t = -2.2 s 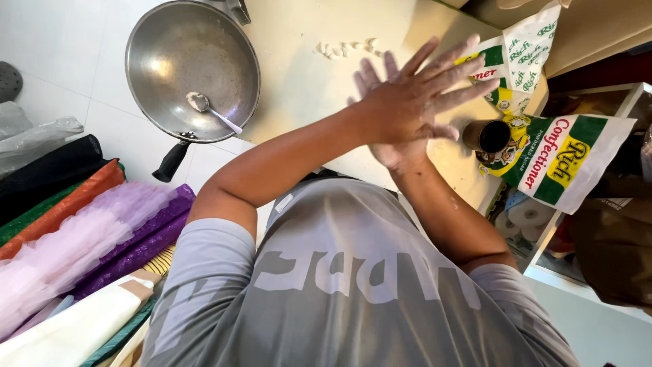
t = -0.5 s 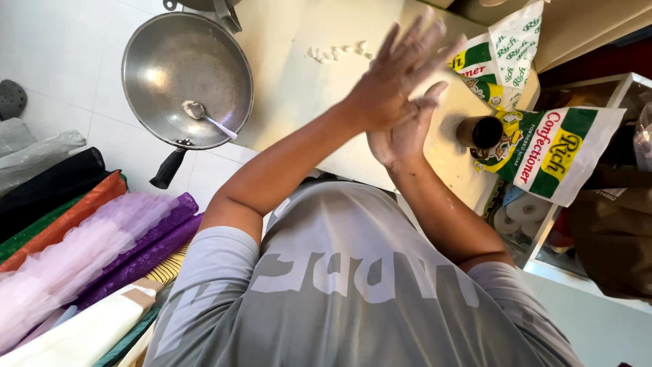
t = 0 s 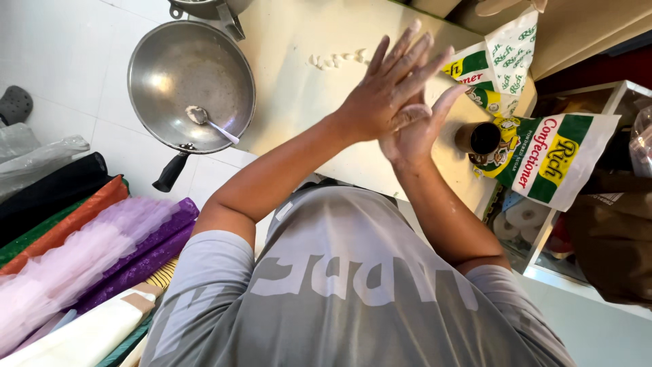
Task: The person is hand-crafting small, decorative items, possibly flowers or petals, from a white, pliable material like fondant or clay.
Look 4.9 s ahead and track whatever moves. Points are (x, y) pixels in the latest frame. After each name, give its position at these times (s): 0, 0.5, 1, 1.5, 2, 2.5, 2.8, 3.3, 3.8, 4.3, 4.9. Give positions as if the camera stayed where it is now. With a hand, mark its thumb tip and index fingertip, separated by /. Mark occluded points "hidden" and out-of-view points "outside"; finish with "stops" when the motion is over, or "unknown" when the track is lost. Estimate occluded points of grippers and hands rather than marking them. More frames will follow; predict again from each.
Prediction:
small white fondant petal: hidden hidden (385, 129) (375, 131) (394, 136) (402, 131) (379, 126) (390, 111) (394, 116) (397, 122) (399, 126)
left hand: (434, 111)/(445, 55) (431, 96)/(441, 44) (421, 86)/(426, 39) (406, 95)/(414, 48) (415, 102)/(433, 62) (422, 101)/(439, 64) (412, 89)/(422, 63) (387, 119)/(390, 103) (397, 120)/(404, 105) (400, 128)/(407, 107) (401, 134)/(408, 114)
right hand: (466, 89)/(420, 38) (452, 95)/(399, 56) (434, 98)/(381, 69) (419, 101)/(379, 83) (452, 95)/(399, 58) (445, 95)/(392, 69) (418, 90)/(392, 85) (413, 102)/(385, 83) (404, 116)/(397, 117) (408, 122)/(395, 125) (410, 121)/(392, 121)

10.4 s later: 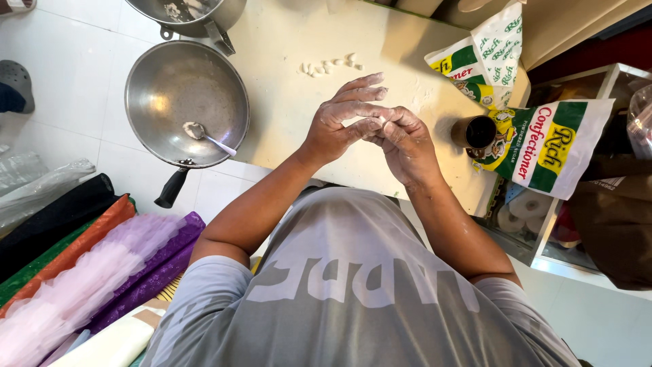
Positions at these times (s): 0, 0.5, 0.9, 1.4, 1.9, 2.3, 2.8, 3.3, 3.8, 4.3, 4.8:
small white fondant petal: (382, 120) (384, 117) (384, 116) (381, 113) (379, 116) (378, 116) (365, 113) (375, 120) (380, 127) (380, 139) (381, 138)
left hand: (381, 123)/(387, 112) (386, 124)/(389, 111) (385, 122)/(390, 107) (383, 120)/(384, 108) (384, 123)/(386, 110) (384, 123)/(384, 110) (379, 120)/(369, 108) (383, 125)/(383, 110) (382, 127)/(388, 115) (387, 140)/(385, 123) (387, 136)/(386, 122)
right hand: (388, 126)/(382, 120) (394, 120)/(382, 120) (395, 116)/(386, 121) (393, 116)/(386, 123) (393, 115)/(384, 123) (394, 115)/(380, 118) (395, 112)/(381, 103) (394, 116)/(380, 116) (387, 123)/(378, 124) (391, 127)/(380, 129) (399, 122)/(381, 125)

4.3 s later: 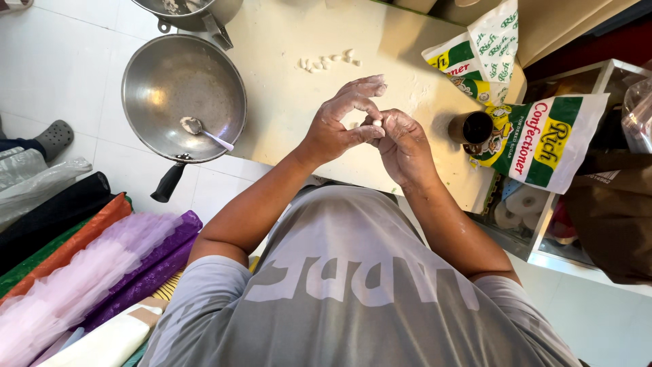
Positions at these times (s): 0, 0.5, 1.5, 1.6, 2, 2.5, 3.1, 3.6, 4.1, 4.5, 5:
small white fondant petal: (377, 123) (377, 122) (378, 111) (377, 111) (361, 101) (366, 101) (304, 51) (311, 46) stops
small white fondant piece: hidden hidden hidden hidden (354, 127) (360, 126) (365, 125) (354, 131) (374, 129) (370, 127) (369, 127)
left hand: (385, 132)/(382, 114) (385, 127)/(384, 114) (377, 116)/(385, 105) (379, 120)/(386, 104) (364, 107)/(366, 101) (369, 102)/(373, 104) (303, 53)/(300, 49) (357, 138)/(359, 120) (371, 132)/(382, 117) (368, 128)/(369, 122) (370, 132)/(373, 123)
right hand: (388, 119)/(378, 121) (397, 115)/(378, 118) (387, 117)/(378, 123) (386, 116)/(380, 120) (376, 125)/(392, 100) (364, 119)/(378, 99) (362, 151)/(366, 119) (358, 134)/(358, 136) (376, 134)/(373, 133) (376, 126)/(370, 134) (369, 127)/(369, 134)

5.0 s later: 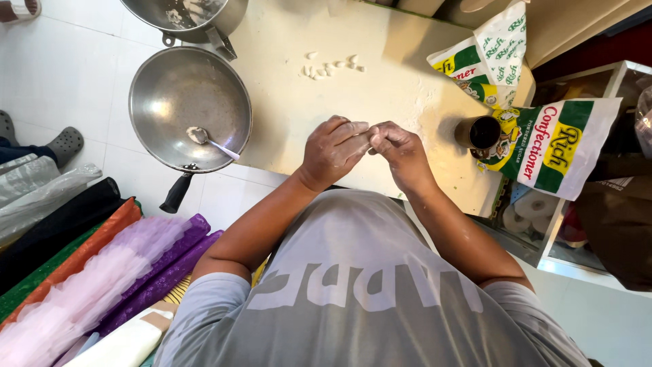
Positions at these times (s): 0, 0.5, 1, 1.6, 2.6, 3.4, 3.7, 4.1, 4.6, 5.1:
right hand: (371, 136)/(371, 143) (379, 130)/(364, 141) (382, 143)/(371, 151) (385, 123)/(376, 134) (378, 141)/(376, 150) (380, 135)/(382, 148) (373, 131)/(371, 139) (377, 131)/(368, 142) (383, 134)/(369, 150) (380, 136)/(360, 152)

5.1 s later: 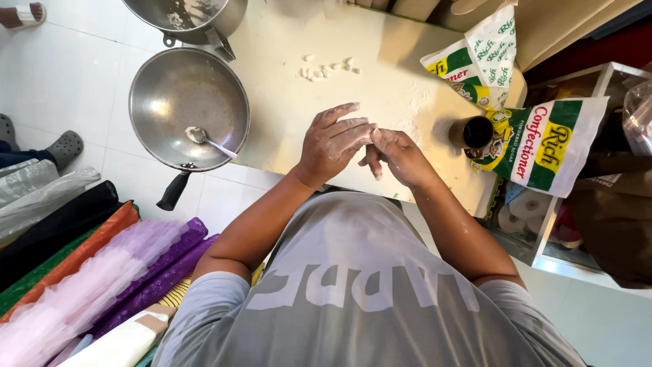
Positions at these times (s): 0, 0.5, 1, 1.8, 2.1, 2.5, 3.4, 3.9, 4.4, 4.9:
small white fondant piece: (373, 131) (373, 127) (371, 127) (373, 123) (372, 124) (374, 126) (431, 88) (402, 106) (373, 123) (368, 122)
left hand: (370, 137)/(373, 125) (369, 131)/(372, 124) (368, 131)/(370, 120) (372, 127)/(374, 117) (373, 127)/(374, 105) (370, 130)/(373, 126) (332, 132)/(329, 128) (338, 132)/(339, 123) (376, 138)/(376, 123) (362, 124)/(369, 110)
right hand: (376, 131)/(356, 147) (378, 127)/(365, 138) (372, 126)/(361, 131) (379, 120)/(385, 113) (382, 123)/(383, 115) (375, 130)/(383, 121) (444, 88)/(437, 77) (443, 92)/(420, 100) (379, 116)/(375, 138) (376, 115)/(369, 128)

